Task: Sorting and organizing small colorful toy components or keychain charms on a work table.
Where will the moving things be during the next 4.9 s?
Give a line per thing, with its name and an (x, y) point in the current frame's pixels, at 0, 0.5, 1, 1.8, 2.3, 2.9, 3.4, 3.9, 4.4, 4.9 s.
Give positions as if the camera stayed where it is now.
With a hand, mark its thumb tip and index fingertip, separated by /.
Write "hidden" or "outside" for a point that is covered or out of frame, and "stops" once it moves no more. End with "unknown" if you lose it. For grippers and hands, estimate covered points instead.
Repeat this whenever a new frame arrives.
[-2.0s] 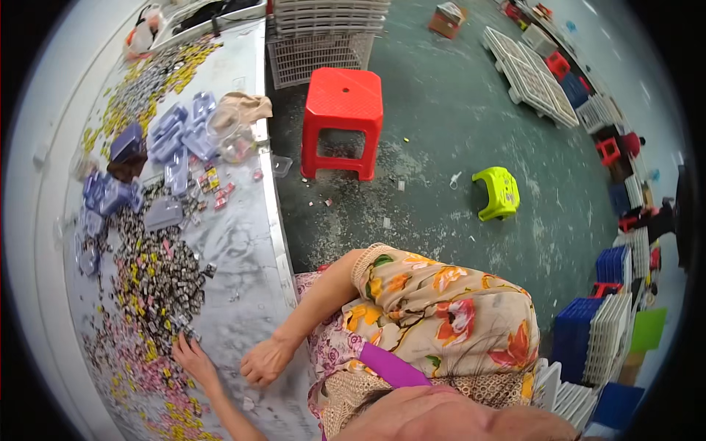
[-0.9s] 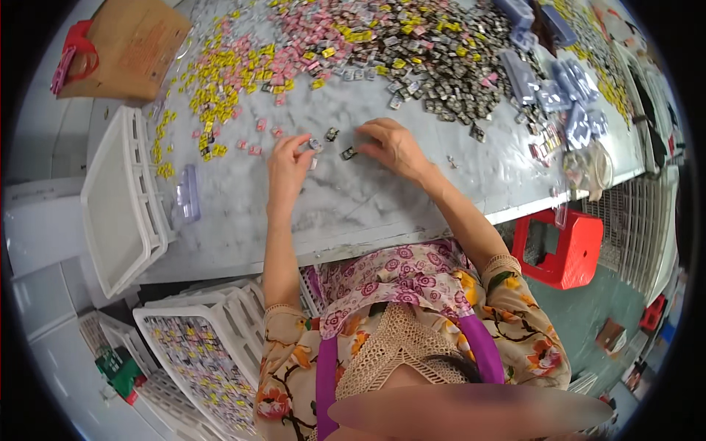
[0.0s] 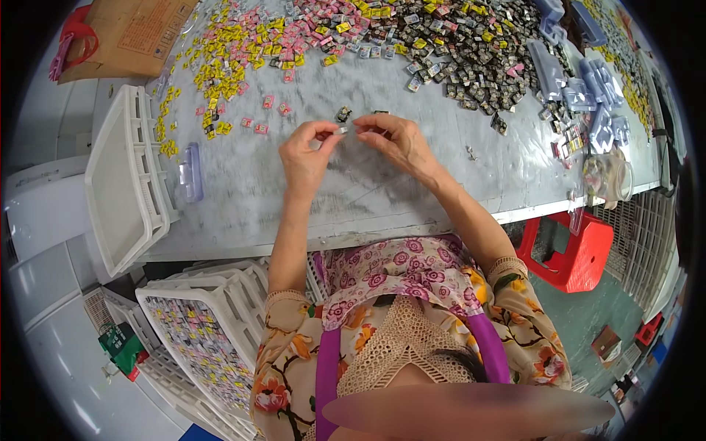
gray-blue tile charm: (341, 130) (366, 141) (367, 129) (365, 127) (369, 127) (369, 131) (369, 131) (369, 131) (370, 136) (366, 167)
black tile charm: (381, 112) (381, 112) (379, 122) (382, 127) (378, 127) (381, 130) (379, 129) (379, 130) (379, 135) (373, 164)
yellow tile charm: hidden hidden hidden hidden hidden hidden (298, 59) (354, 131) (361, 139) (361, 171)
left hand: (336, 136)/(332, 127) (363, 147)/(359, 139) (369, 141)/(361, 121) (365, 138)/(362, 119) (368, 138)/(365, 118) (275, 70)/(266, 63) (292, 66)/(283, 65) (355, 135)/(352, 122) (365, 144)/(364, 127) (363, 178)/(360, 164)
right hand: (363, 137)/(360, 125) (382, 144)/(379, 137) (391, 128)/(378, 114) (396, 130)/(388, 122) (388, 134)/(383, 117) (391, 136)/(385, 120) (390, 137)/(383, 118) (388, 139)/(381, 120) (384, 142)/(379, 126) (384, 171)/(371, 157)

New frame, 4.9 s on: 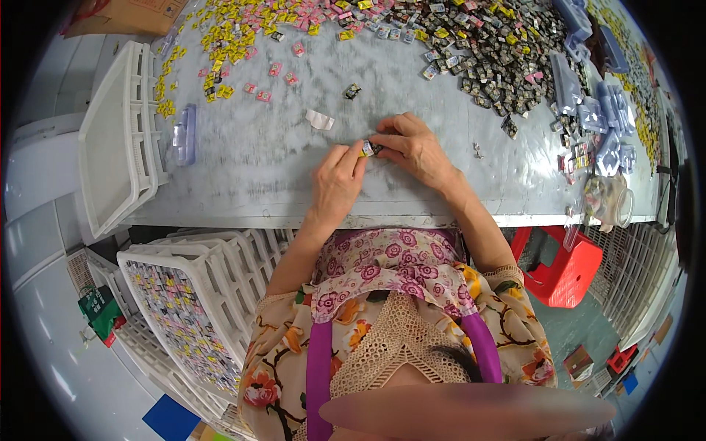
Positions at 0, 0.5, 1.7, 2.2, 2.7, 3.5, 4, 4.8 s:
pink tile charm: (275, 69) (275, 69) (275, 69) (275, 69) (274, 70) (396, 90) (393, 88) (373, 90)
pink tile charm: hidden hidden hidden hidden hidden (334, 58) (364, 81) (329, 85)
left hand: (364, 160)/(362, 145) (314, 131)/(309, 112) (252, 56)/(247, 49) (260, 76)/(254, 65) (266, 78)/(271, 58) (334, 64)/(333, 49) (366, 89)/(367, 74) (337, 96)/(334, 73)
right hand: (385, 156)/(375, 140) (391, 151)/(380, 129) (395, 107)/(391, 88) (401, 113)/(396, 94) (398, 111)/(394, 93) (402, 100)/(402, 84) (397, 96)/(399, 84) (367, 51)/(353, 42)

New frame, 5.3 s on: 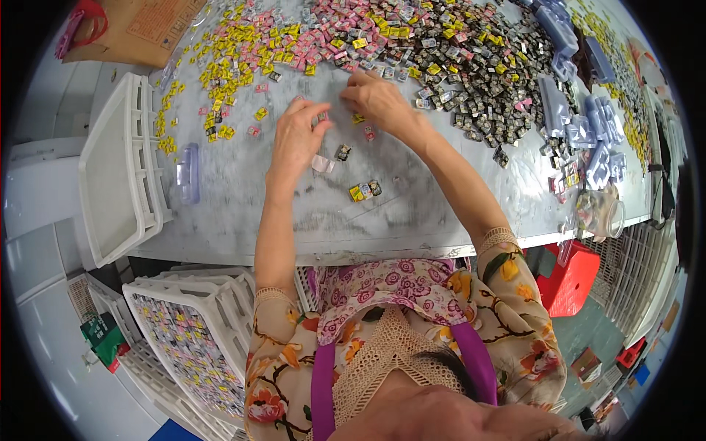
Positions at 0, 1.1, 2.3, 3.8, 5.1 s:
pink tile charm: (323, 117) (344, 130) stops
yellow tile charm: (359, 118) (360, 116) (360, 116) (334, 134) (333, 134)
gray-blue tile charm: hidden (378, 129) (363, 132) stops
left hand: (329, 127)/(327, 109) (348, 137)/(349, 123) (349, 142)/(349, 124) (335, 134)/(331, 126) (339, 144)/(338, 124)
right hand: (354, 103)/(347, 93) (387, 134)/(379, 121) (388, 135)/(382, 115) (405, 117)/(398, 104) (401, 141)/(395, 121)

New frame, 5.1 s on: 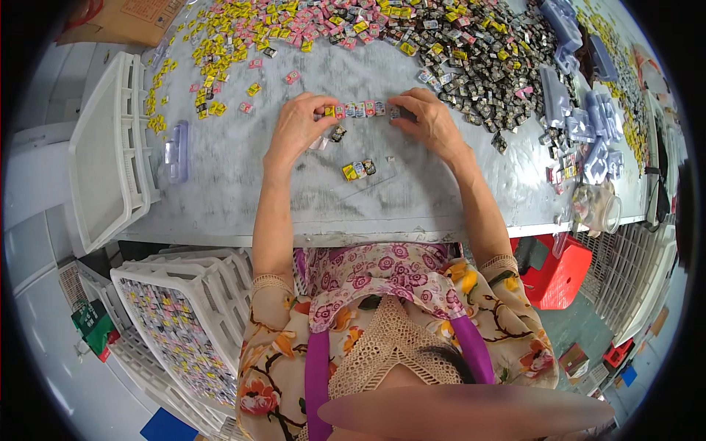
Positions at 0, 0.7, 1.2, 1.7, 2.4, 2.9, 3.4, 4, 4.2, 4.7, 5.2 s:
white paper scrap: (320, 142) (320, 142) (320, 142) (320, 142) (320, 142) (320, 142) (320, 142) (313, 140) (314, 140) (286, 132) (286, 132)
gray-blue tile charm: (379, 108) (381, 108) (394, 99) (386, 72) hidden hidden hidden hidden hidden hidden hidden
black tile charm: hidden hidden hidden hidden hidden hidden hidden hidden hidden (390, 55) (384, 109)
left hand: (336, 121)/(335, 102) (333, 123)/(332, 100) (332, 126)/(331, 102) (330, 124)/(329, 102) (333, 123)/(330, 98) (311, 102)/(307, 83) (277, 59)/(273, 49) (295, 105)/(294, 86) (303, 124)/(298, 100) (246, 78)/(245, 69) (246, 60)/(239, 54)
right hand: (399, 121)/(394, 101) (390, 116)/(387, 97) (402, 106)/(402, 91) (392, 79)/(394, 65) (369, 116)/(363, 95) (403, 61)/(409, 41) (425, 92)/(422, 82) (423, 63)/(420, 53) (400, 39)/(401, 32) (394, 65)/(396, 51) (388, 118)/(386, 102)

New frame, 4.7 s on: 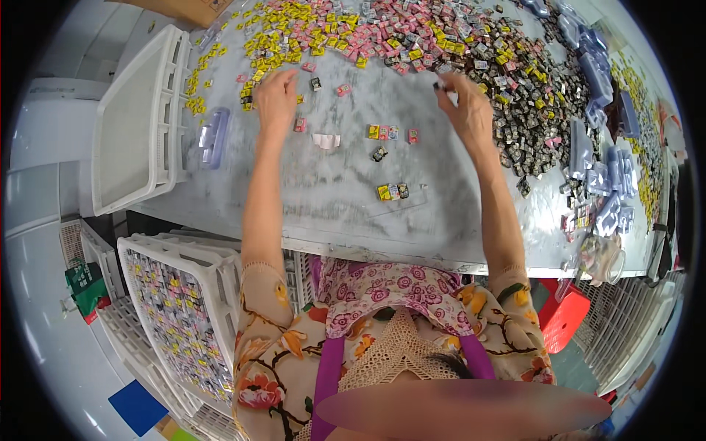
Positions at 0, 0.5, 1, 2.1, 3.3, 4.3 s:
black tile charm: (378, 153) (378, 153) (378, 153) (373, 158) (326, 166) (326, 166)
black tile charm: (437, 86) (422, 137) (411, 135) (422, 137) stops
left hand: (294, 80)/(294, 72) (295, 62)/(289, 55) (331, 104)/(329, 86) (259, 65)/(253, 57) (266, 61)/(265, 51) (342, 113)/(346, 104)
right hand: (439, 97)/(443, 83) (425, 146)/(425, 131) (410, 146)/(411, 127) (390, 162)/(383, 153) (463, 149)/(462, 142) (460, 149)/(460, 142)

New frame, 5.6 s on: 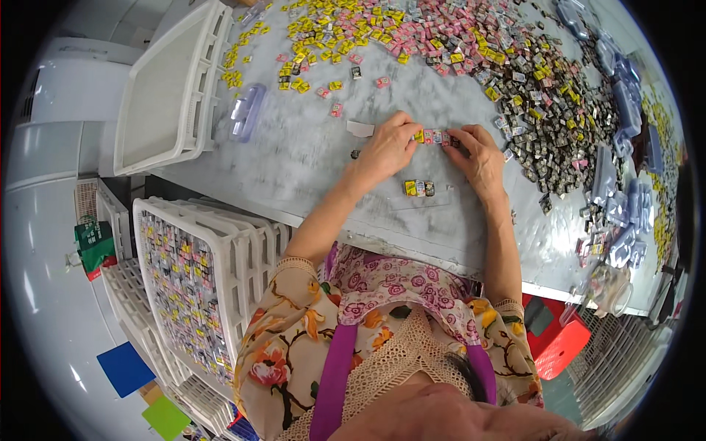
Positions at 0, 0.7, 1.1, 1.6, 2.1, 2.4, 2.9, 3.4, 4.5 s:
left hand: (413, 141)/(421, 127) (281, 60)/(275, 53) (286, 60)/(281, 54) (284, 66)/(281, 65) (288, 71)/(285, 67) (289, 70)/(285, 64) (302, 84)/(295, 75) (307, 86)/(295, 83) (306, 92)/(301, 84)
right hand: (451, 149)/(453, 131) (462, 144)/(467, 128) (466, 143)/(466, 131) (467, 141)/(466, 130) (476, 135)/(476, 126) (475, 138)/(475, 128) (471, 139)/(470, 128) (470, 139)/(469, 128) (521, 137)/(522, 128)

